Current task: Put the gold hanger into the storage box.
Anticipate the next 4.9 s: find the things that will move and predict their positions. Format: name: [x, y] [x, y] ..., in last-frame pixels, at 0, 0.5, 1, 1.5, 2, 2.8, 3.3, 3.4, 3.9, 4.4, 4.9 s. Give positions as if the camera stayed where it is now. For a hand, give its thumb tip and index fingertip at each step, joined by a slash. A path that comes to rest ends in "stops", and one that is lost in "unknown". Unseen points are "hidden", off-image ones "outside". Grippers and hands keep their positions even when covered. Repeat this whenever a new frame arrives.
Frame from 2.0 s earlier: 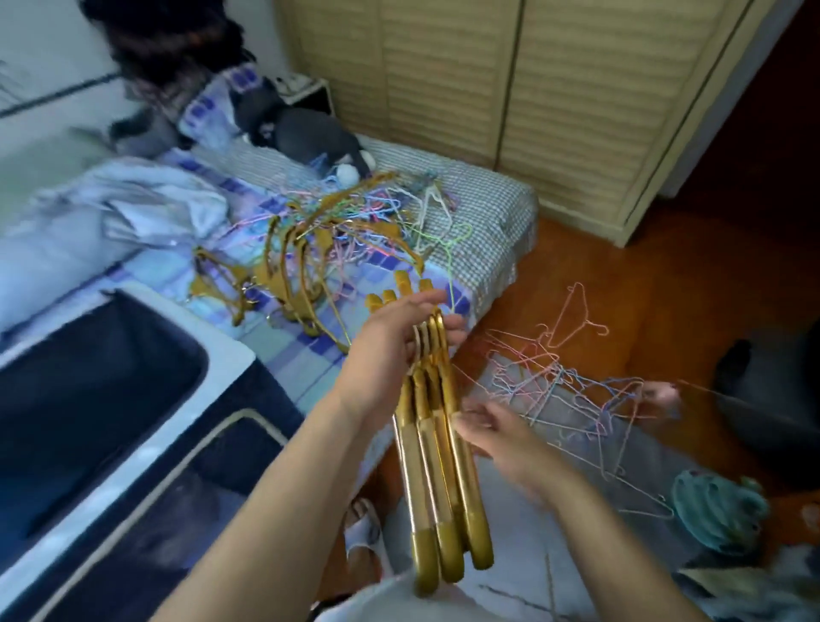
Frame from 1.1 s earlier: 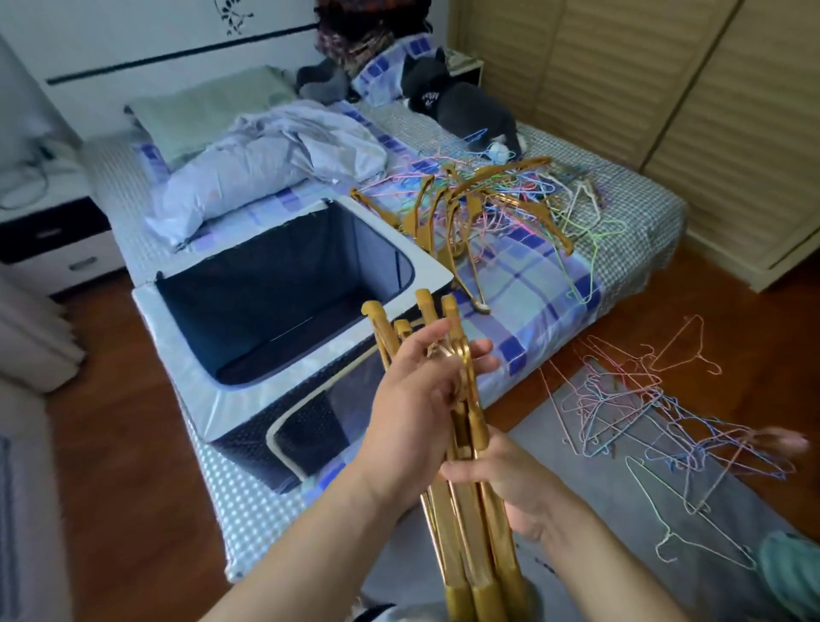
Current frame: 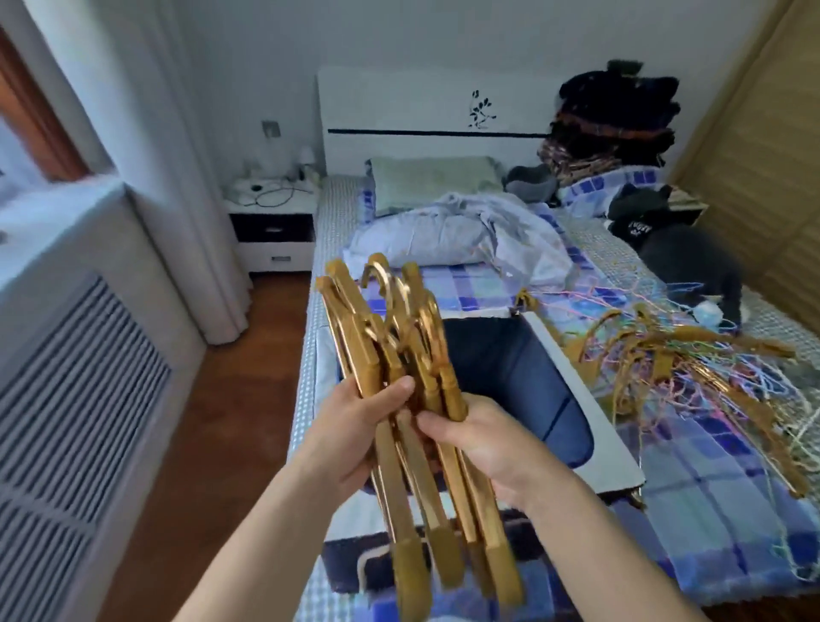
pair of gold hangers: [443, 398] [467, 418] [431, 441] [439, 443] [434, 445] [430, 428] stops
pair of gold hangers: [378, 398] [354, 395] [379, 353] [400, 341] [392, 350] [421, 291] [520, 307] [504, 321] [471, 355] [445, 432] [438, 485]
left hand: [411, 388]/[420, 385] [329, 411]/[329, 418] [344, 404]/[336, 406] [357, 396]/[346, 398] [355, 396]/[343, 399] [400, 346]/[390, 345] [494, 375]/[481, 388] [463, 398]/[454, 378] [407, 409]/[388, 416] [347, 470]/[328, 423] [348, 472]/[323, 428]
right hand: [416, 416]/[400, 413] [489, 436]/[498, 437] [456, 449]/[452, 445] [474, 441]/[451, 430] [469, 435]/[451, 430] [436, 339]/[426, 325] [475, 336]/[464, 325] [471, 354]/[468, 345] [463, 401]/[453, 374] [466, 458]/[454, 442] [464, 509]/[460, 497]

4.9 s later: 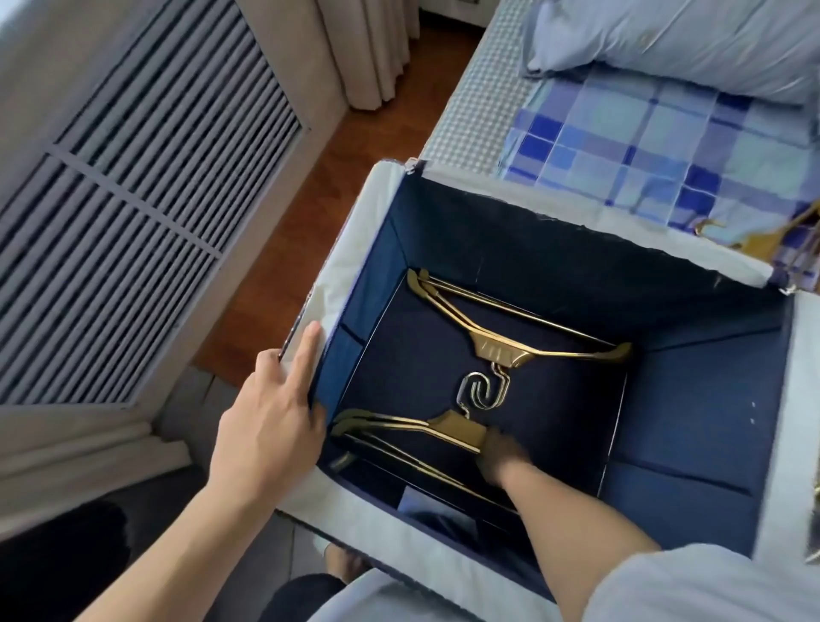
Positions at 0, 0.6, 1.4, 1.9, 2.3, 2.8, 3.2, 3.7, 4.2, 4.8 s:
pair of gold hangers: [457, 435] [457, 446] [416, 452] [465, 446] [465, 446] [465, 446] [465, 446] [464, 446] [462, 422] [460, 437]
right hand: [487, 455]/[494, 436] [519, 476]/[517, 466] [419, 451]/[410, 409] [471, 394]/[460, 364] [532, 377]/[513, 352] [539, 365]/[524, 337] [553, 378]/[538, 325] [486, 466]/[501, 452] [519, 440]/[509, 430] [500, 454]/[498, 432]

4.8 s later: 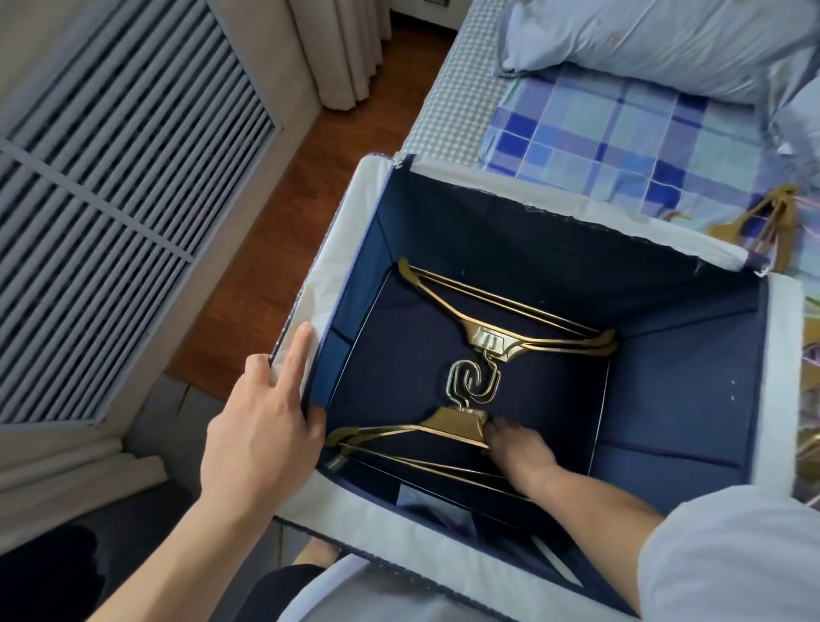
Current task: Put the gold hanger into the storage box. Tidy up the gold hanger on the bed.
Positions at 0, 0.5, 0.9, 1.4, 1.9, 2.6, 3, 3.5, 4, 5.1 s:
left hand: [312, 403]/[301, 327] [314, 399]/[302, 324] [312, 398]/[303, 321] [314, 397]/[302, 323] [314, 397]/[303, 320] [313, 396]/[303, 321] [317, 406]/[307, 329] [456, 469]/[483, 465] outside outside
right hand: [494, 445]/[490, 424] [495, 444]/[502, 433] [502, 435]/[506, 425] [515, 439]/[504, 429] [514, 443]/[495, 422] [483, 469]/[486, 444] [499, 429]/[504, 423] [753, 580]/[729, 576] outside outside

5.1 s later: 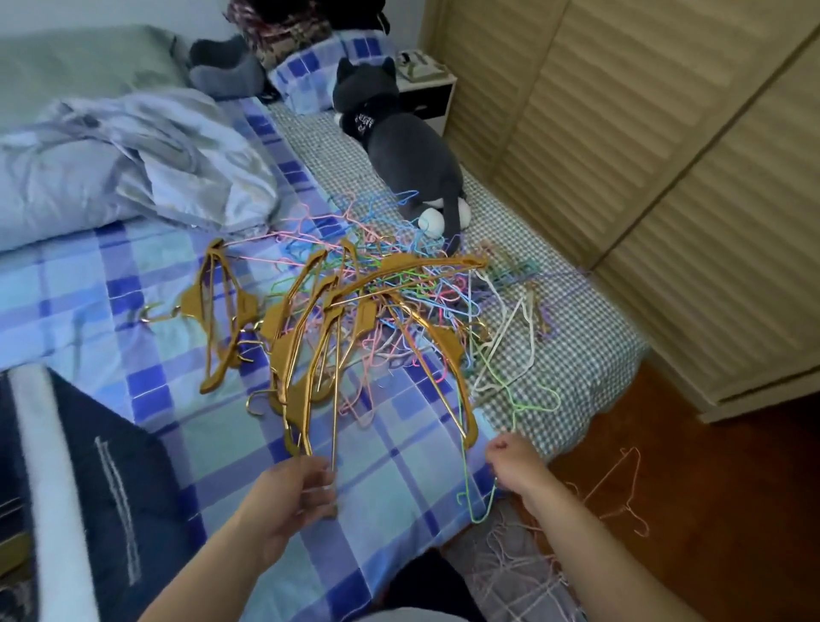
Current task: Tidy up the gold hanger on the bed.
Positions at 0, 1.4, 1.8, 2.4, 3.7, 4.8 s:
gold hanger: [442, 346] [461, 326] [426, 342] [347, 441] [224, 471] [291, 388]
gold hanger: [323, 378] [355, 343] [353, 360] [350, 355] [355, 367] [320, 331]
left hand: [332, 470]/[330, 472] [361, 364]/[377, 360] [327, 391]/[339, 382] [312, 353]/[325, 370] [211, 473]/[244, 499] [348, 370]/[338, 376]
right hand: [495, 460]/[493, 462] [559, 404]/[550, 392] [502, 401]/[494, 393] [459, 387]/[449, 386] [374, 371]/[376, 396] [353, 270]/[354, 313]

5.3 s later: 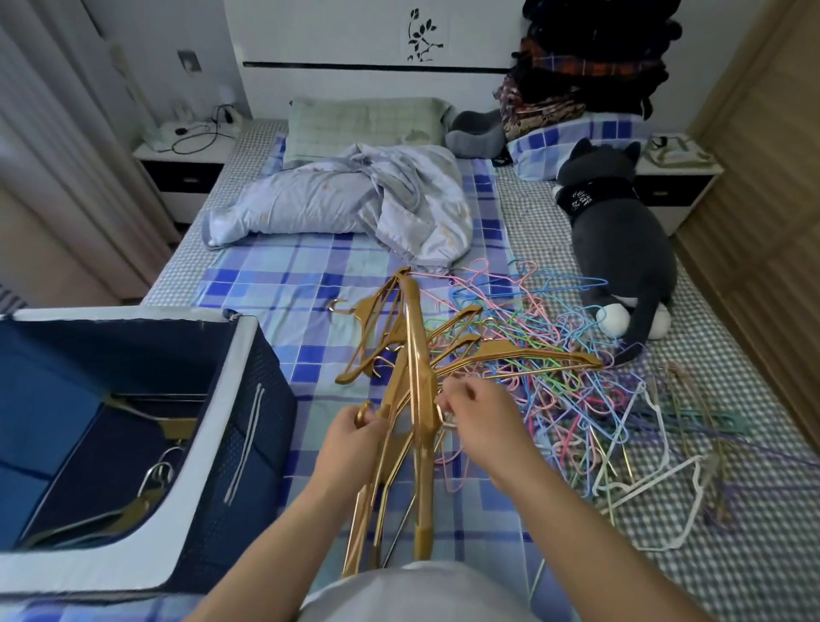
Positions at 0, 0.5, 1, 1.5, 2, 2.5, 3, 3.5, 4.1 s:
gold hanger: [384, 423] [384, 454] [368, 460] [360, 453] [357, 434] [335, 484] [289, 522] [258, 566] outside
gold hanger: [423, 404] [406, 435] [386, 456] [377, 447] [370, 435] [356, 482] [308, 522] [272, 550] outside
gold hanger: [497, 351] [497, 351] [489, 348] [504, 343] [410, 447] [398, 459] [327, 490] [285, 527] outside
gold hanger: [394, 453] [394, 453] [394, 453] [394, 453] [394, 453] [394, 453] [394, 453] [394, 456] [493, 529]
left hand: [387, 419]/[388, 423] [398, 429]/[398, 426] [362, 464]/[382, 451] [348, 453]/[372, 442] [364, 389]/[387, 410] [344, 426]/[361, 455] [300, 492]/[313, 504] [270, 551]/[270, 567] [216, 617]/[231, 621]
right hand: [451, 376]/[442, 408] [403, 408]/[402, 433] [504, 360]/[501, 345] [525, 344]/[518, 329] [416, 413]/[405, 409] [406, 430]/[390, 421] [439, 515]/[428, 498] [384, 498]/[380, 493] [517, 577]/[519, 560]

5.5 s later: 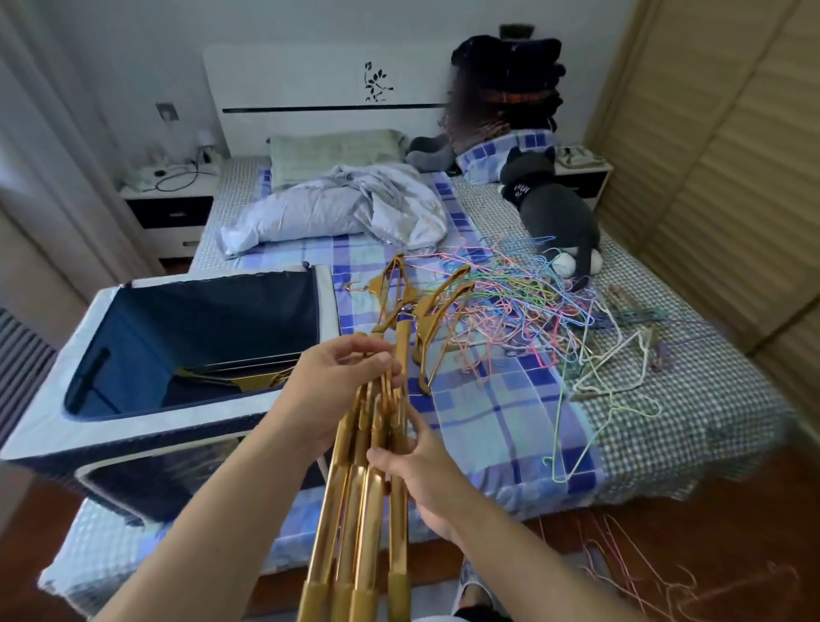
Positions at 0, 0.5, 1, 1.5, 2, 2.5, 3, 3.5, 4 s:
gold hanger: [346, 436] [324, 422] [361, 409] [289, 404] outside outside outside [35, 322] [55, 316]
gold hanger: [364, 436] [343, 424] [376, 411] [313, 380] outside outside [16, 302] [57, 314] [74, 311]
gold hanger: [381, 436] [378, 426] [395, 415] [388, 339] [192, 293] [174, 322] [213, 375] [237, 438] [248, 437]
gold hanger: [400, 423] [397, 419] [416, 401] [411, 330] [219, 284] [195, 313] [231, 371] [249, 430] [260, 426]
left hand: [385, 360]/[389, 350] [372, 357]/[384, 355] [388, 343]/[402, 336] [261, 325]/[278, 312] outside outside outside [13, 296]/[31, 286] [37, 294]/[56, 288]
right hand: [368, 455]/[379, 413] [367, 456]/[371, 438] [381, 433]/[390, 412] [386, 393]/[381, 374] [179, 320]/[193, 319] [177, 331]/[190, 327] [217, 376]/[232, 381] [249, 428]/[257, 432] [266, 416]/[273, 419]

